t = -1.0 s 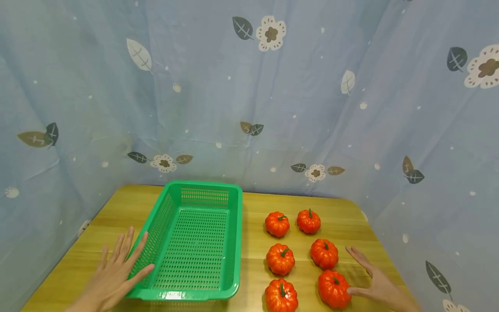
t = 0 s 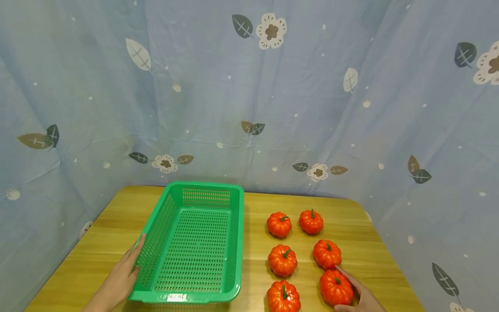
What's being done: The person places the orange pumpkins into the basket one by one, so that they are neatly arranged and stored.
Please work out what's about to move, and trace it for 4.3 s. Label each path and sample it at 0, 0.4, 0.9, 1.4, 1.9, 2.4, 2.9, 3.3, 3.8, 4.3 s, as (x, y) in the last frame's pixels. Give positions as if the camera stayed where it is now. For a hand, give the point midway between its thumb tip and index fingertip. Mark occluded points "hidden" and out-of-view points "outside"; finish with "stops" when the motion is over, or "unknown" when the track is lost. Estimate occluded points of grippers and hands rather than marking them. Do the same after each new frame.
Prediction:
orange pumpkin: (337, 289) (342, 284) (342, 252) (305, 214) (264, 188) (214, 173) (185, 188) (182, 216) stops
right hand: (333, 285) (340, 282) (341, 251) (304, 214) (263, 188) (213, 173) (183, 187) (178, 214) (179, 220) (181, 219)

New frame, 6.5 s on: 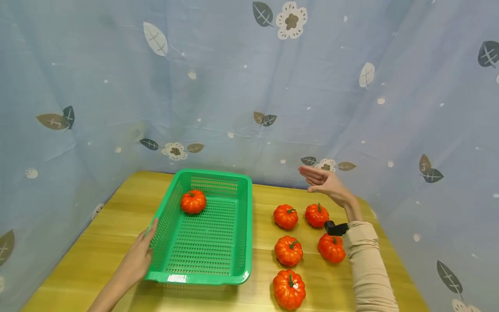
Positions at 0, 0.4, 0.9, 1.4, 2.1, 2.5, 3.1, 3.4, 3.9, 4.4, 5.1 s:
orange pumpkin: (331, 248) (331, 248) (331, 248) (332, 248) (322, 238) (311, 195) (252, 164) (234, 169) (223, 186) (220, 197) (219, 205)
right hand: (302, 179) (356, 224) (351, 246) (335, 243) (322, 233) (312, 192) (251, 161) (233, 166) (220, 186) (218, 197) (219, 202)

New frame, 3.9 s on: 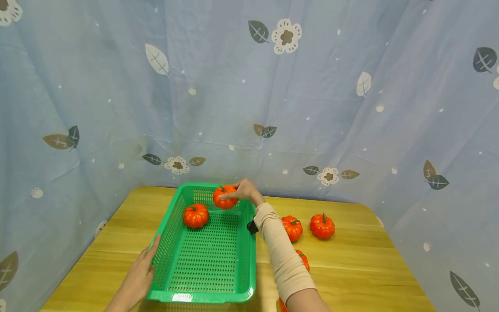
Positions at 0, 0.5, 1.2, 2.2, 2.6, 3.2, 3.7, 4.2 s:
orange pumpkin: (225, 198) (222, 209) (222, 217) stops
right hand: (222, 197) (220, 209) (222, 213) (224, 206) (249, 185) (341, 214) (355, 233) (338, 226)

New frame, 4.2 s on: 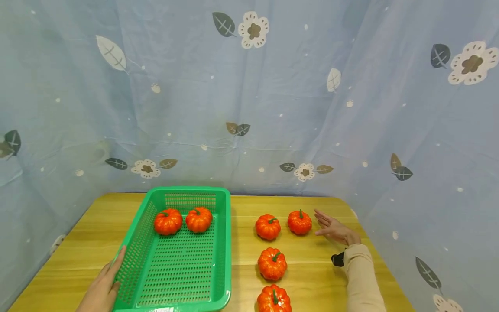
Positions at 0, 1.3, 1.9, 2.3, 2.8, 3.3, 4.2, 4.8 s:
orange pumpkin: (299, 223) (298, 212) (262, 176) (209, 182) (155, 226) (154, 255) (158, 261) (157, 262)
right hand: (314, 222) (298, 209) (261, 174) (206, 180) (149, 225) (145, 254) (151, 260) (148, 259)

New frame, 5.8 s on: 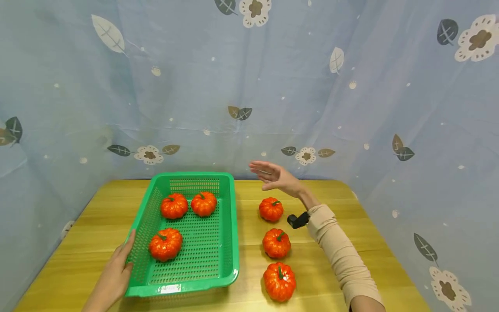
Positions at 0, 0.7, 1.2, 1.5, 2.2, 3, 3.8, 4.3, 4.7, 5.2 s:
orange pumpkin: (271, 210) (271, 210) (271, 210) (269, 208) (265, 207) (260, 184) (206, 201) (197, 230) (194, 240) (198, 237)
right hand: (253, 177) (283, 203) (272, 203) (266, 206) (260, 209) (254, 185) (200, 201) (190, 234) (187, 244) (190, 241)

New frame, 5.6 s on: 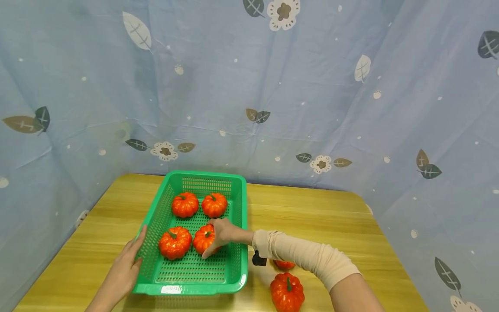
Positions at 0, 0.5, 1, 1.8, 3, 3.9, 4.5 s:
orange pumpkin: (287, 293) (287, 293) (287, 293) (287, 293) (287, 293) (280, 292) (287, 276)
right hand: (203, 240) (202, 239) (202, 239) (237, 211) (306, 293) (279, 289) (284, 273)

